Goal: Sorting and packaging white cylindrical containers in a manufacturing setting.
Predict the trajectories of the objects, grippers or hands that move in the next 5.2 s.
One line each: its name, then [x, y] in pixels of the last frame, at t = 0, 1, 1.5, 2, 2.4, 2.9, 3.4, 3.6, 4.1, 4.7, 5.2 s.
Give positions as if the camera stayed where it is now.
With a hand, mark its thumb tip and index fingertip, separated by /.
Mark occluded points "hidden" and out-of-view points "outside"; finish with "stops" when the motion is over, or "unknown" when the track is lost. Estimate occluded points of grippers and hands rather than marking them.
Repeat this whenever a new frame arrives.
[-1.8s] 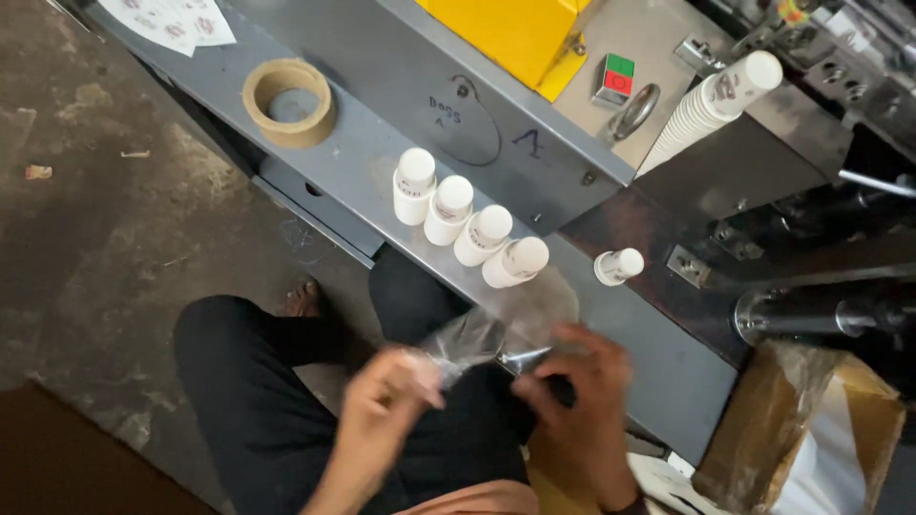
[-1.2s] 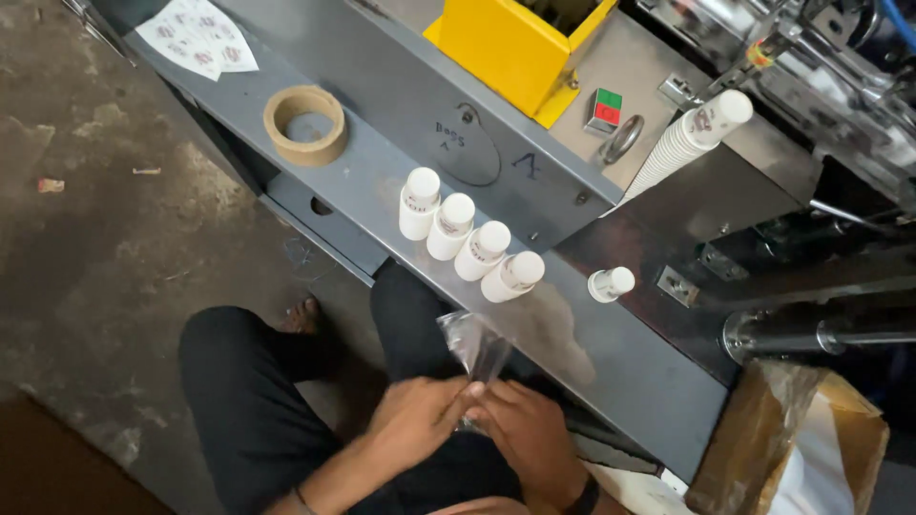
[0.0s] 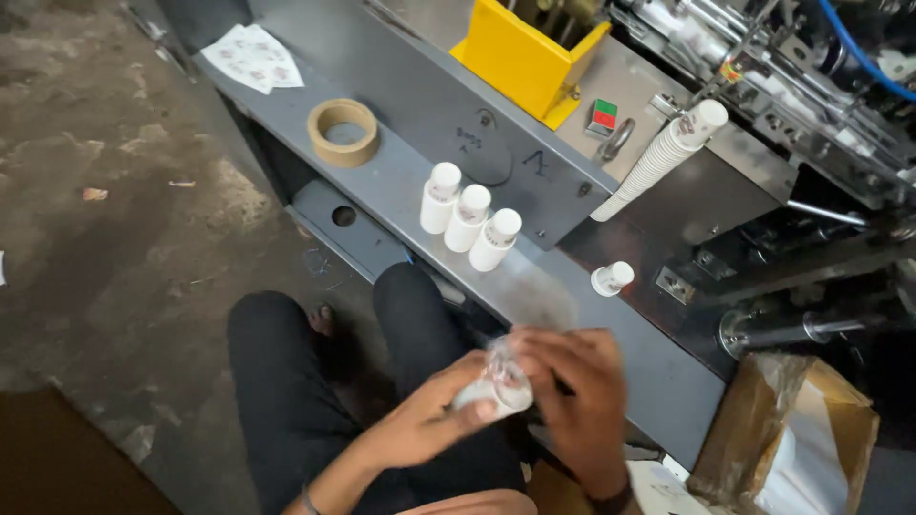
long stack of white paper cups: hidden outside hidden [541, 360] [817, 337] [663, 257] [673, 253] [681, 300] [711, 318] [677, 330] [626, 287]
right hand: [507, 380]/[506, 367] outside outside unknown

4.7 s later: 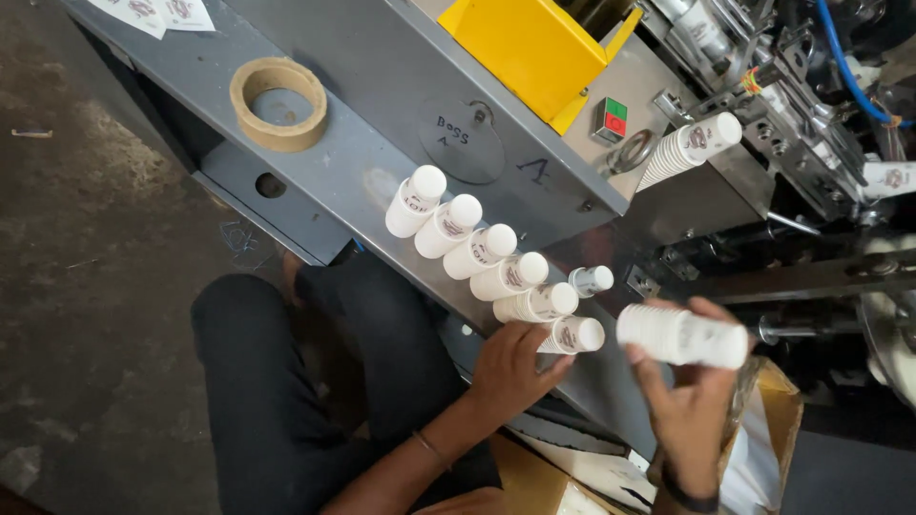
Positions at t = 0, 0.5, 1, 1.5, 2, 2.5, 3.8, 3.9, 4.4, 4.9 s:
long stack of white paper cups: [683, 336] [600, 276] stops
left hand: [565, 360]/[546, 329] [553, 367]/[534, 339] [546, 365]/[528, 332] [543, 371]/[528, 338] [545, 370]/[526, 346] [601, 342]/[597, 317] [905, 174]/[905, 163] outside outside outside
right hand: [617, 344]/[670, 300] [615, 275]/[664, 248] [626, 134]/[649, 122] [628, 139]/[658, 126] [676, 152]/[706, 119] [680, 164]/[710, 131] [653, 173]/[686, 142] [652, 173]/[688, 141] [653, 174]/[680, 141] [686, 172]/[713, 137]

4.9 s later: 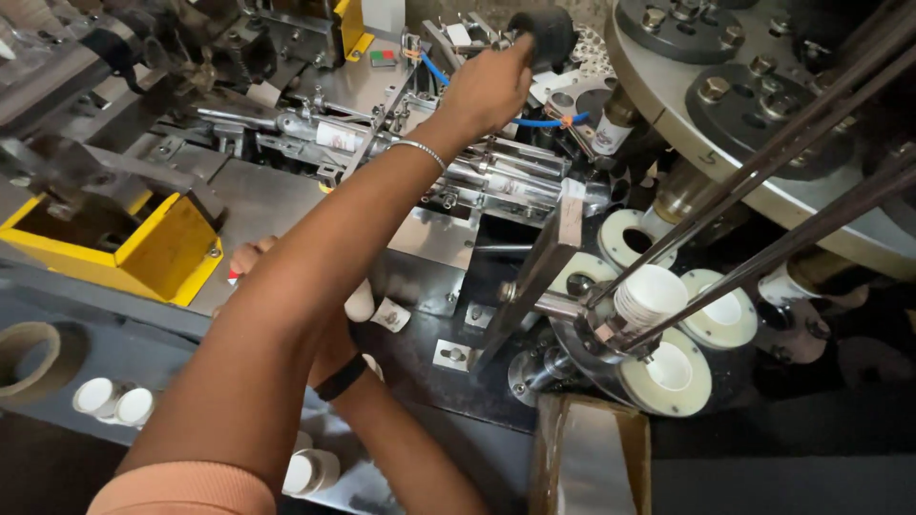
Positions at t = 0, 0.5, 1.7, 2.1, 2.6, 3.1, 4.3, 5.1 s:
flattened paper cup: [391, 315] [391, 315] [391, 315] [397, 330] outside outside hidden hidden
left hand: [526, 68]/[522, 51] [530, 138]/[518, 105] unknown
right hand: [217, 320]/[236, 277] [214, 307]/[231, 254] [389, 362]/[397, 339] [372, 350]/[375, 333] outside outside outside unknown

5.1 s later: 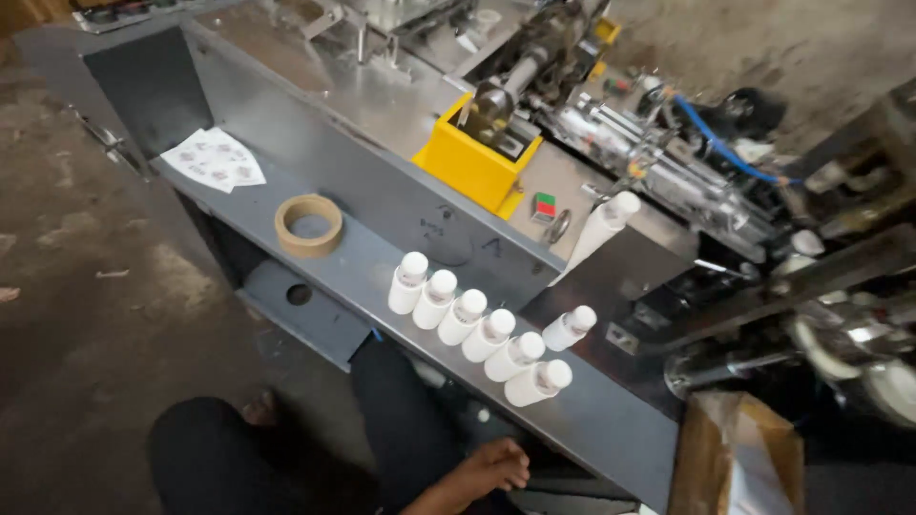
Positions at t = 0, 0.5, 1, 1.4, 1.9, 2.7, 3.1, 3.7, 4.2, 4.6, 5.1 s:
long stack of white paper cups: [570, 328] [570, 328] [577, 348] [583, 438] [566, 413] stops
white printed paper cup: hidden [592, 399] [594, 339] [599, 438] [583, 415] [581, 367] stops
clear plastic sleeve: hidden hidden hidden hidden hidden hidden [784, 514] [459, 436] [413, 498] [429, 486] [385, 458]
left hand: [525, 456]/[525, 462] [499, 456]/[505, 460] [516, 454]/[500, 459] [527, 426]/[515, 414] [565, 441]/[548, 413] [558, 461]/[548, 435] [549, 472]/[544, 450] [473, 471]/[480, 444] [397, 485]/[400, 492] [417, 503]/[424, 501] outside

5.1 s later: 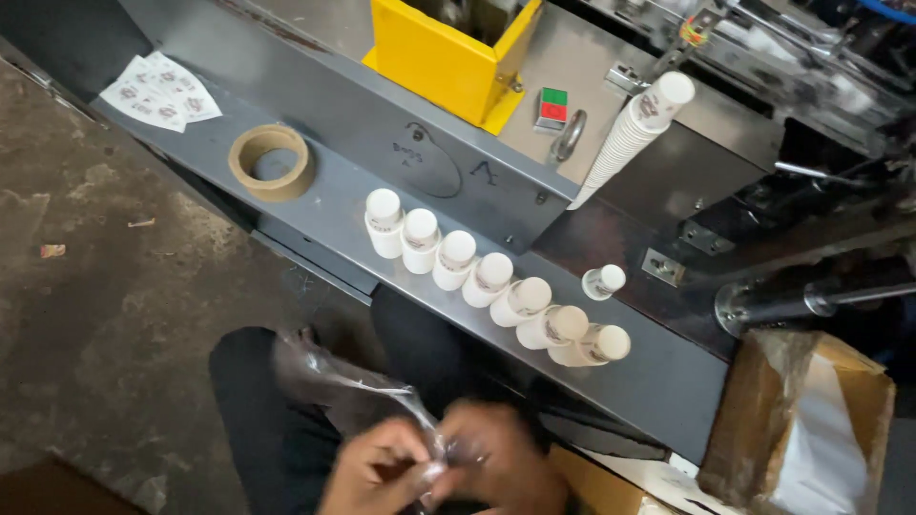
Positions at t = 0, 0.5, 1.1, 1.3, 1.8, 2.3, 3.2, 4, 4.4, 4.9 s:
long stack of white paper cups: [591, 346] [591, 346] [592, 376] [573, 416] [482, 474] hidden hidden hidden hidden hidden
short stack of white paper cups: [552, 328] [552, 328] [552, 328] [552, 328] [552, 328] [552, 328] [552, 328] [569, 362] [566, 448] [487, 469]
clear plastic sleeve: [379, 401] [474, 405] [599, 383] [573, 415] [491, 479] hidden hidden hidden hidden hidden
clear plastic sleeve: hidden hidden hidden hidden hidden [559, 457] [459, 406] [565, 372] [565, 448] [487, 469]
left hand: [418, 462]/[409, 457] [476, 436]/[484, 436] [552, 424]/[572, 404] [528, 430]/[528, 413] [510, 468]/[506, 410] [531, 469]/[531, 431] [461, 454]/[453, 453] [528, 405]/[548, 385] [509, 446]/[503, 418] [482, 465]/[479, 444]
right hand: [434, 452]/[452, 442] [479, 457]/[481, 450] [610, 404]/[611, 382] [541, 476]/[546, 480] [503, 468]/[501, 447] [536, 488]/[556, 418] [485, 459]/[499, 448] [586, 380]/[592, 350] [470, 492]/[479, 483] [675, 400]/[649, 378]

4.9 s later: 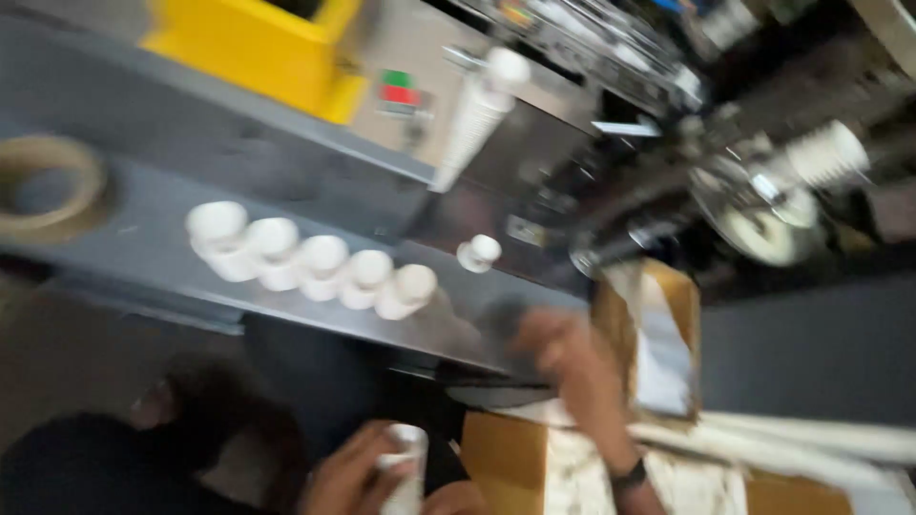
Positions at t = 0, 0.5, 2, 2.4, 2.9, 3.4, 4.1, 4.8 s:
short stack of white paper cups: [406, 290] [406, 290] [406, 290] [406, 290] [418, 330] [396, 401] hidden hidden
clear plastic sleeve: hidden [668, 368] [363, 400] [374, 409] [419, 322] [396, 401] hidden hidden
clear plastic sleeve: hidden hidden hidden hidden hidden hidden [417, 390] [388, 368]
right hand: [556, 348]/[533, 333] [676, 342]/[675, 332] [397, 500]/[390, 493] [382, 435]/[388, 418] [442, 353]/[441, 315] [395, 420]/[391, 407] [422, 454]/[402, 379] [393, 457]/[395, 387]

